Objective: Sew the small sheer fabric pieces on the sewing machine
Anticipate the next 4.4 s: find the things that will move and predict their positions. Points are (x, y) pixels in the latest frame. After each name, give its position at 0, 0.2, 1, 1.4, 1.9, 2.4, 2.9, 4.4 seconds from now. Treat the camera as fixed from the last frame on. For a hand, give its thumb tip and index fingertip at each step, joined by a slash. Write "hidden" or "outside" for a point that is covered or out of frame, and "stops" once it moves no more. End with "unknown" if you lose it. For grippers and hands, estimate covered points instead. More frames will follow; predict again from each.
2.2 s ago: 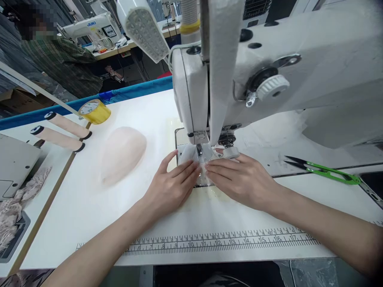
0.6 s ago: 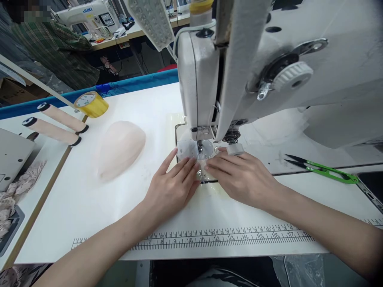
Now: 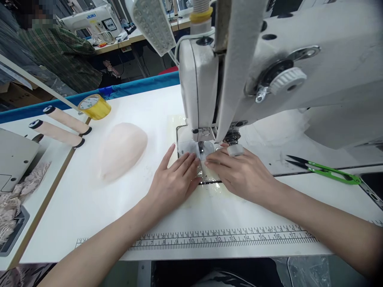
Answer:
sheer pale pink fabric piece: (198, 155) (198, 152) (196, 148) (196, 149) (202, 169) (196, 177) (194, 175) (194, 180)
left hand: (200, 175)/(202, 161) (200, 171)/(201, 156) (199, 164)/(199, 149) (197, 163)/(194, 147) (193, 174)/(194, 162) (190, 169)/(182, 172) (184, 167)/(189, 160) (197, 174)/(201, 174)
right hand: (221, 162)/(208, 164) (220, 159)/(206, 159) (217, 157)/(205, 155) (220, 156)/(209, 153) (217, 157)/(212, 155) (207, 183)/(210, 186) (207, 180)/(207, 167) (215, 174)/(205, 177)

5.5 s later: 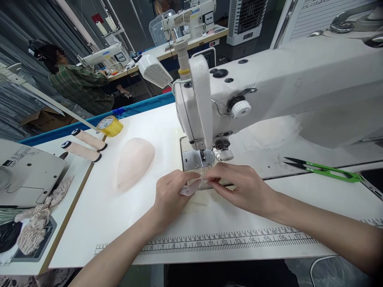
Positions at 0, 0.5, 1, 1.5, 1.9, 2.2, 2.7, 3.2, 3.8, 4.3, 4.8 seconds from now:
sheer pale pink fabric piece: (196, 184) (195, 185) (196, 185) (195, 188) (196, 194) (195, 200) (203, 208) (202, 178) (203, 170) (205, 170) (205, 167)
left hand: (197, 179)/(197, 179) (198, 178)/(197, 180) (198, 179)/(198, 182) (199, 179)/(197, 185) (200, 184)/(198, 189) (202, 187)/(204, 189) (215, 203)/(209, 212) (205, 184)/(200, 167) (211, 189)/(211, 174) (208, 182)/(209, 166) (208, 180)/(209, 165)
right hand: (214, 179)/(205, 182) (213, 180)/(206, 180) (213, 180)/(205, 179) (211, 182)/(202, 182) (211, 187)/(207, 189) (221, 200)/(210, 205) (221, 202)/(216, 209) (211, 170)/(209, 173) (216, 166)/(209, 167) (219, 167)/(211, 165) (219, 167)/(211, 163)

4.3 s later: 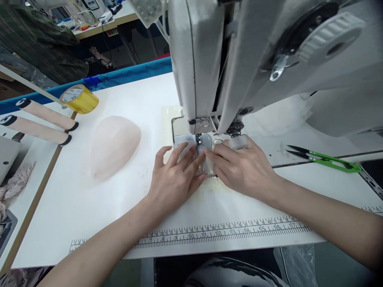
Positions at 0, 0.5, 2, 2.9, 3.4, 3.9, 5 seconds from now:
left hand: (204, 171)/(206, 153) (204, 169)/(205, 152) (177, 163)/(187, 168) (198, 154)/(201, 157) (193, 172)/(207, 162) (186, 173)/(204, 162) (191, 165)/(202, 156)
right hand: (218, 155)/(208, 152) (217, 155)/(208, 150) (215, 161)/(203, 162) (211, 145)/(205, 147) (213, 158)/(210, 164) (215, 157)/(212, 164) (210, 156)/(205, 153)

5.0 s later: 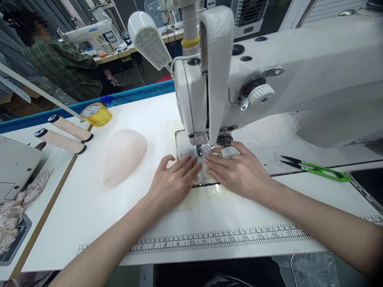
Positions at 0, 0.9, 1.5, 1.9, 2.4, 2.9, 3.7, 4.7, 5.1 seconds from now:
left hand: (192, 173)/(202, 165) (193, 168)/(203, 159) (204, 183)/(197, 154) (184, 163)/(196, 159) (189, 166)/(199, 160) (189, 166)/(201, 159) (190, 170)/(201, 160) stops
right hand: (209, 164)/(205, 162) (208, 162)/(208, 160) (212, 160)/(208, 159) (207, 174)/(200, 172) (206, 170)/(206, 168) (212, 163)/(206, 162) (211, 161)/(207, 155) (213, 166)/(206, 172) (212, 166)/(205, 169)

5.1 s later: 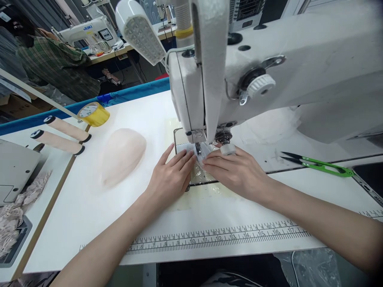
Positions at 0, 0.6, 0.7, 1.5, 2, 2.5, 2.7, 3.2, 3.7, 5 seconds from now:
sheer pale pink fabric piece: (198, 155) (198, 156) (197, 156) (196, 152) (195, 152) (196, 157) (199, 179) (183, 211) (136, 213) (126, 152)
left hand: (191, 168)/(199, 158) (193, 167)/(200, 157) (194, 169)/(200, 159) (198, 168)/(196, 151) (197, 165)/(192, 145) (194, 171)/(201, 159) (196, 185)/(196, 186) (183, 243)/(171, 234) (122, 216)/(129, 212) (122, 151)/(122, 133)
right hand: (212, 163)/(205, 167) (210, 160)/(204, 162) (208, 163)/(204, 162) (206, 163)/(202, 157) (206, 164)/(203, 155) (208, 170)/(203, 168) (210, 193)/(203, 177) (197, 188)/(189, 189) (137, 196)/(130, 194) (141, 148)/(130, 134)

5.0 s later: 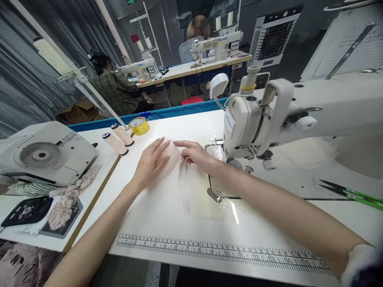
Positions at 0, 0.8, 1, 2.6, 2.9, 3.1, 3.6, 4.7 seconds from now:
sheer pale pink fabric piece: hidden hidden hidden (271, 249) (259, 229) (253, 213) (234, 189) (233, 191)
left hand: (167, 156)/(169, 141) (171, 167)/(167, 144) (200, 186)/(212, 173) (260, 222)/(252, 234) unknown
right hand: (183, 156)/(173, 144) (246, 205)/(226, 199) (319, 175)/(292, 168) (253, 208)/(280, 222) (238, 202)/(258, 219) (233, 205)/(260, 211) (247, 193)/(248, 195) (244, 186)/(239, 187)

